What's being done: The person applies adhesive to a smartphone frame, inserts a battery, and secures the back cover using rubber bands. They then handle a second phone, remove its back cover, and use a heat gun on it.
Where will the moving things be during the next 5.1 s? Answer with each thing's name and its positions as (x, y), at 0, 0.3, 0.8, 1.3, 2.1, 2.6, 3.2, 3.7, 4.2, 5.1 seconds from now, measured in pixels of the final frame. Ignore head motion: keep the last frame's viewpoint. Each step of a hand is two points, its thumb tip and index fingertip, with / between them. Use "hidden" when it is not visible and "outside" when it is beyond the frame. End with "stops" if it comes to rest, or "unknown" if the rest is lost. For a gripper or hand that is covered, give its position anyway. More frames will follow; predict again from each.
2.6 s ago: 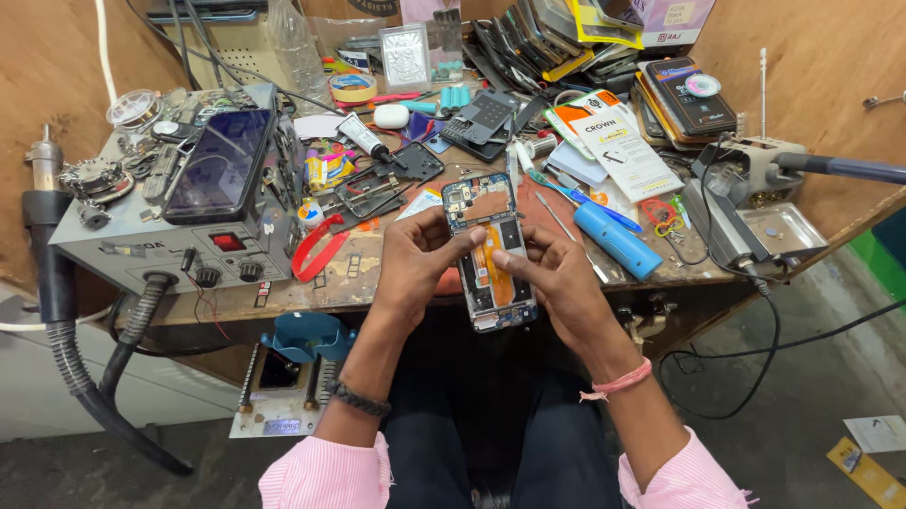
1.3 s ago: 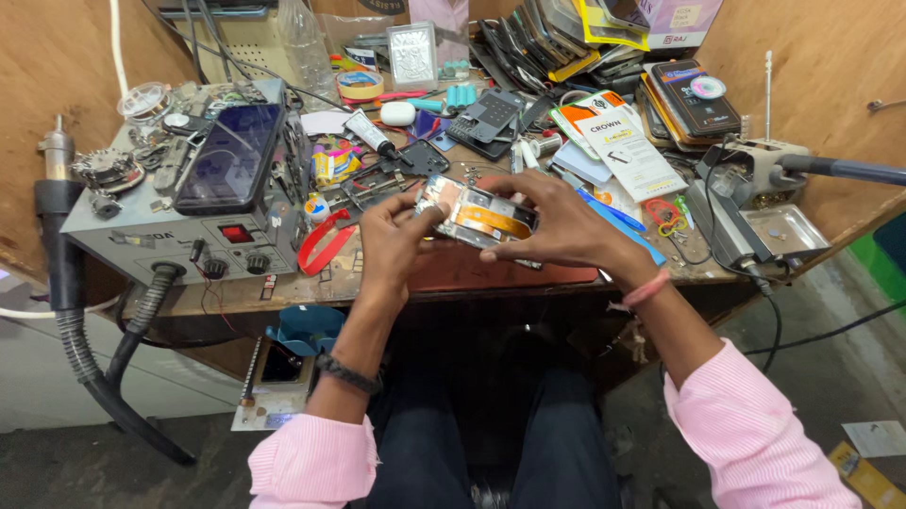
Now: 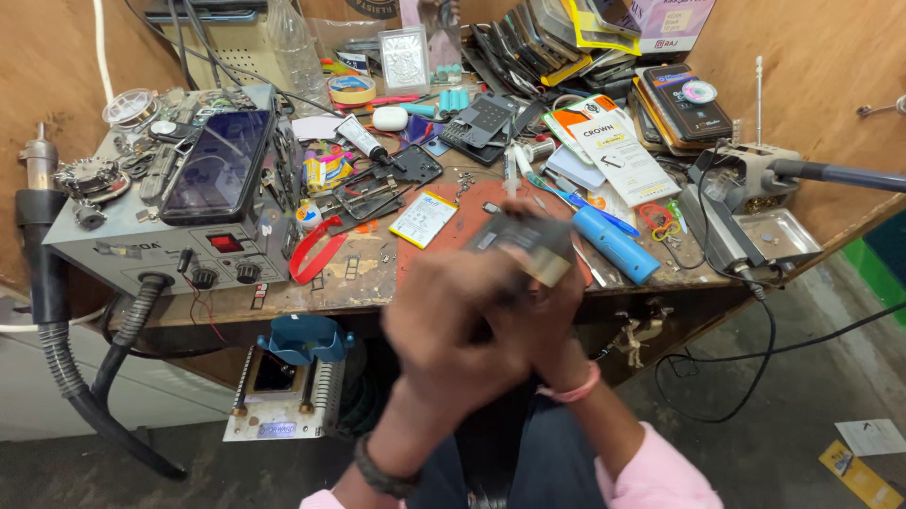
opened smartphone frame: (521, 252) (477, 233) (473, 240) (477, 261) (479, 269) (480, 272) (483, 270) stops
white phone battery with yellow edges: (423, 219) (423, 219) (423, 219) (423, 219) (423, 219) (423, 219) (423, 219) (423, 219) (423, 219) (459, 196)
left hand: (528, 280)/(507, 264) (430, 226)/(429, 210) (406, 227)/(415, 223) (426, 257)/(421, 240) (452, 302)/(459, 246) (450, 306)/(454, 251) (450, 306)/(449, 254) (452, 300)/(447, 253) (396, 227)/(391, 211) (459, 226)/(451, 206)
right hand: (496, 277)/(501, 250) (488, 272)/(489, 193) (493, 278)/(488, 203) (503, 292)/(491, 231) (509, 300)/(488, 244) (507, 306)/(488, 248) (518, 295)/(506, 248) (517, 297)/(504, 245) (557, 302)/(555, 309) (459, 226)/(465, 191)

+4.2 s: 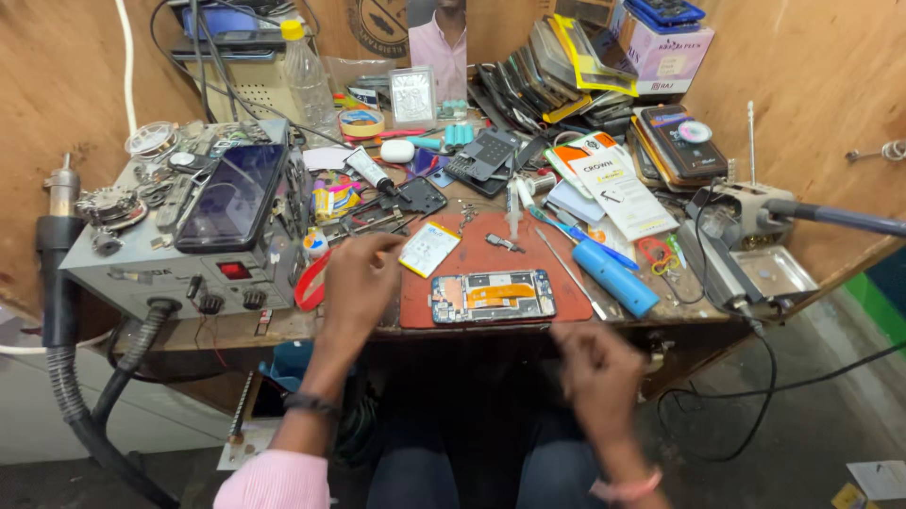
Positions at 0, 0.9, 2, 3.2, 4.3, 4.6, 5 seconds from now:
white phone battery with yellow edges: (429, 249) (465, 226) (483, 289) (494, 295) stops
left hand: (401, 252)/(397, 237) (464, 254)/(457, 235) (444, 317)/(440, 289) (445, 294)/(451, 277) (448, 300)/(455, 283) (454, 338)/(458, 289) (451, 332)/(456, 292)
right hand: (558, 330)/(557, 338) (463, 255)/(470, 219) (491, 318)/(481, 271) (501, 305)/(481, 285) (506, 329)/(492, 269) (510, 337)/(494, 275) (511, 339)/(487, 283)

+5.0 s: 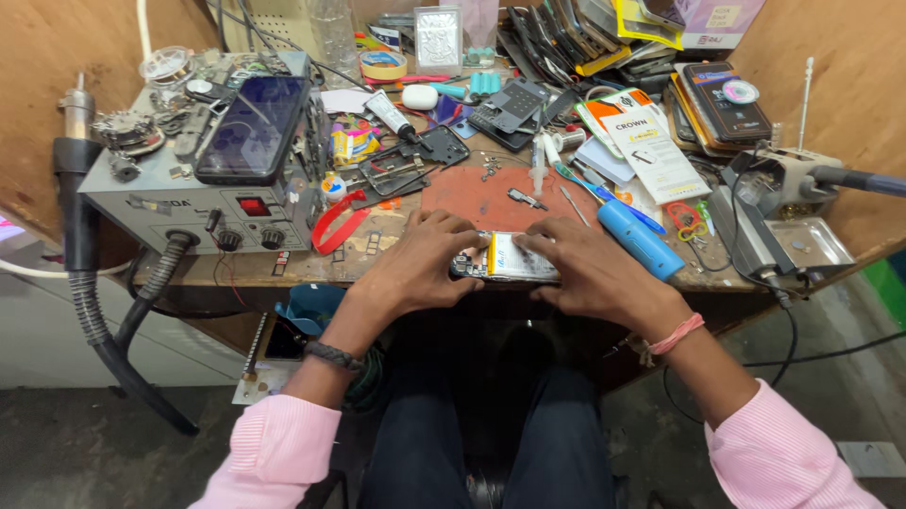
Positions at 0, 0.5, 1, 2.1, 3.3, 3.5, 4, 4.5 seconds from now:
opened smartphone frame: (507, 259) (506, 244) (477, 195) (519, 251) (511, 258) (513, 262) (520, 266) (519, 271)
white phone battery with yellow edges: (521, 256) (514, 244) (491, 209) (524, 275) (518, 291) (520, 295) (528, 300) (525, 305)
left hand: (475, 287)/(483, 246) (486, 255)/(476, 219) (480, 204)/(476, 200) (517, 253)/(519, 228) (549, 244)/(520, 201) (554, 244)/(525, 201) (557, 258)/(538, 215) (562, 271)/(540, 218)
right hand: (537, 298)/(516, 238) (552, 257)/(529, 231) (500, 259)/(505, 213) (561, 225)/(543, 210) (530, 315)/(526, 296) (533, 318)/(529, 299) (540, 323)/(534, 301) (540, 327)/(534, 301)

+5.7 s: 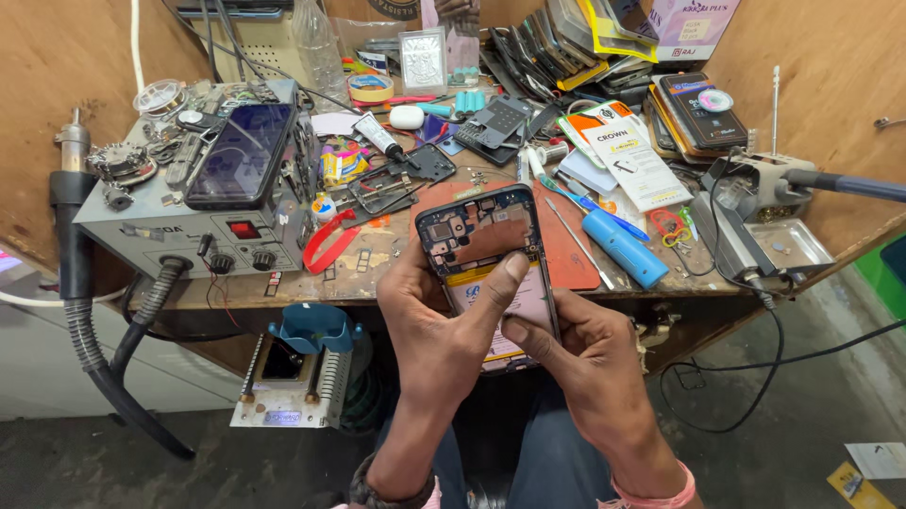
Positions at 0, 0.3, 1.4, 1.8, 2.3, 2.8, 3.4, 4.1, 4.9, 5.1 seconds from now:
opened smartphone frame: (488, 276) (486, 277) (493, 281) (483, 284) (488, 284) (464, 268) (496, 263) (526, 275) (721, 294) (671, 294)
white phone battery with yellow edges: (497, 307) (496, 308) (502, 313) (495, 314) (496, 315) (482, 291) (514, 275) (529, 290) (706, 311) (657, 312)
left hand: (519, 263)/(494, 222) (515, 263)/(489, 219) (518, 266)/(496, 222) (510, 266)/(495, 241) (513, 269)/(491, 228) (463, 243)/(449, 219) (484, 287)/(473, 268) (508, 268)/(510, 268) (675, 212)/(657, 204) (626, 207)/(613, 215)
right hand: (515, 330)/(509, 304) (512, 331)/(507, 308) (517, 334)/(511, 312) (511, 335)/(510, 320) (509, 337)/(509, 315) (507, 324)/(503, 303) (550, 291)/(554, 260) (546, 291)/(527, 277) (739, 300)/(706, 287) (684, 300)/(659, 275)

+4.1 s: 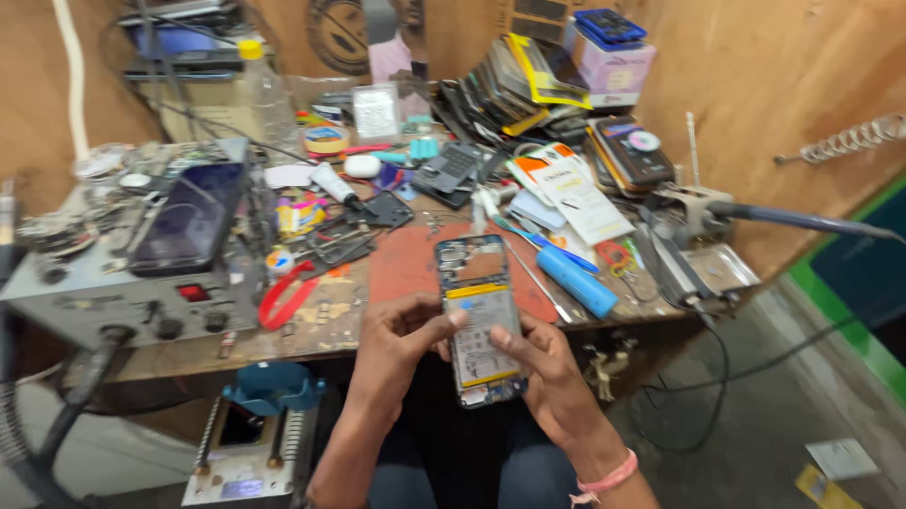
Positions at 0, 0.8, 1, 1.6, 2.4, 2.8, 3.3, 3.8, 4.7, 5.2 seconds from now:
opened smartphone frame: (480, 321) (660, 323) (615, 328) (531, 379) (482, 470) (527, 367) (509, 378) (440, 409) (488, 370) (502, 356)
white phone battery with yellow edges: (484, 335) (649, 340) (605, 346) (567, 395) (510, 468) (539, 388) (513, 392) (506, 395) (493, 399) (501, 386)
pink rubber band: hidden hidden hidden (439, 365) (486, 397) (499, 377) (422, 429) (462, 412) (486, 355) (502, 341)
left hand: (462, 315)/(465, 314) (614, 248)/(599, 241) (568, 249)/(558, 255) (353, 350)/(361, 376) (479, 429)/(506, 382) (426, 430)/(463, 433) (433, 452)/(427, 329) (466, 441)/(456, 398) (454, 384)/(422, 350) (468, 361)/(440, 349)
right hand: (499, 335)/(482, 322) (675, 328)/(647, 317) (627, 332)/(604, 310) (550, 374)/(514, 368) (506, 486)/(489, 431) (533, 377)/(513, 362) (502, 392)/(504, 367) (462, 452)/(470, 428) (485, 382)/(501, 319) (498, 362)/(546, 311)

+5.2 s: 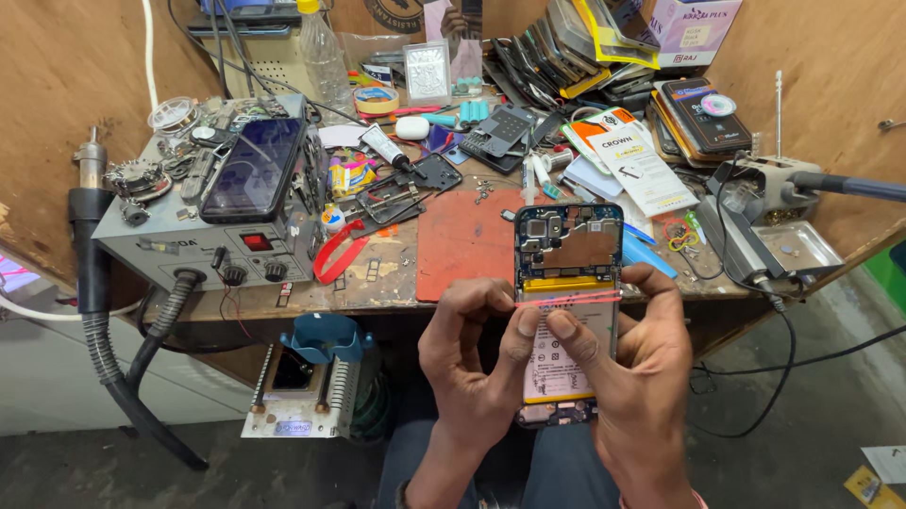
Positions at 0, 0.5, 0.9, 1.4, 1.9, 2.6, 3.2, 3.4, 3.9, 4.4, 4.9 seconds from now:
opened smartphone frame: (566, 314) (553, 289) (580, 266) (577, 328) (679, 363) (632, 269) (518, 323) (508, 347) (499, 393) (490, 312) (438, 349)
white phone battery with yellow edges: (563, 344) (552, 313) (568, 291) (570, 309) (688, 353) (640, 256) (513, 311) (496, 344) (496, 393) (492, 308) (443, 351)
pink rubber band: (568, 298) (553, 275) (579, 263) (580, 344) (665, 379) (621, 288) (523, 354) (532, 374) (536, 410) (478, 350) (485, 377)
pink rubber band: hidden hidden hidden hidden hidden hidden (440, 275) (464, 269) (501, 355) (417, 337) (446, 332)
left hand: (532, 315)/(503, 301) (527, 294)/(500, 272) (546, 321)/(528, 295) (568, 285)/(567, 282) (685, 209)/(675, 205) (616, 230)/(612, 223) (424, 266)/(422, 227) (475, 299)/(466, 230) (456, 322)/(500, 305) (357, 319)/(344, 275) (453, 367)/(444, 285)
right hand: (562, 319)/(614, 272) (550, 289)/(596, 263) (569, 275)/(599, 256) (696, 349)/(592, 332) (690, 358)/(657, 346) (650, 245)/(621, 241) (516, 310)/(506, 322) (490, 357)/(484, 342) (497, 413)/(506, 391) (478, 311)/(475, 302) (468, 365)/(463, 335)

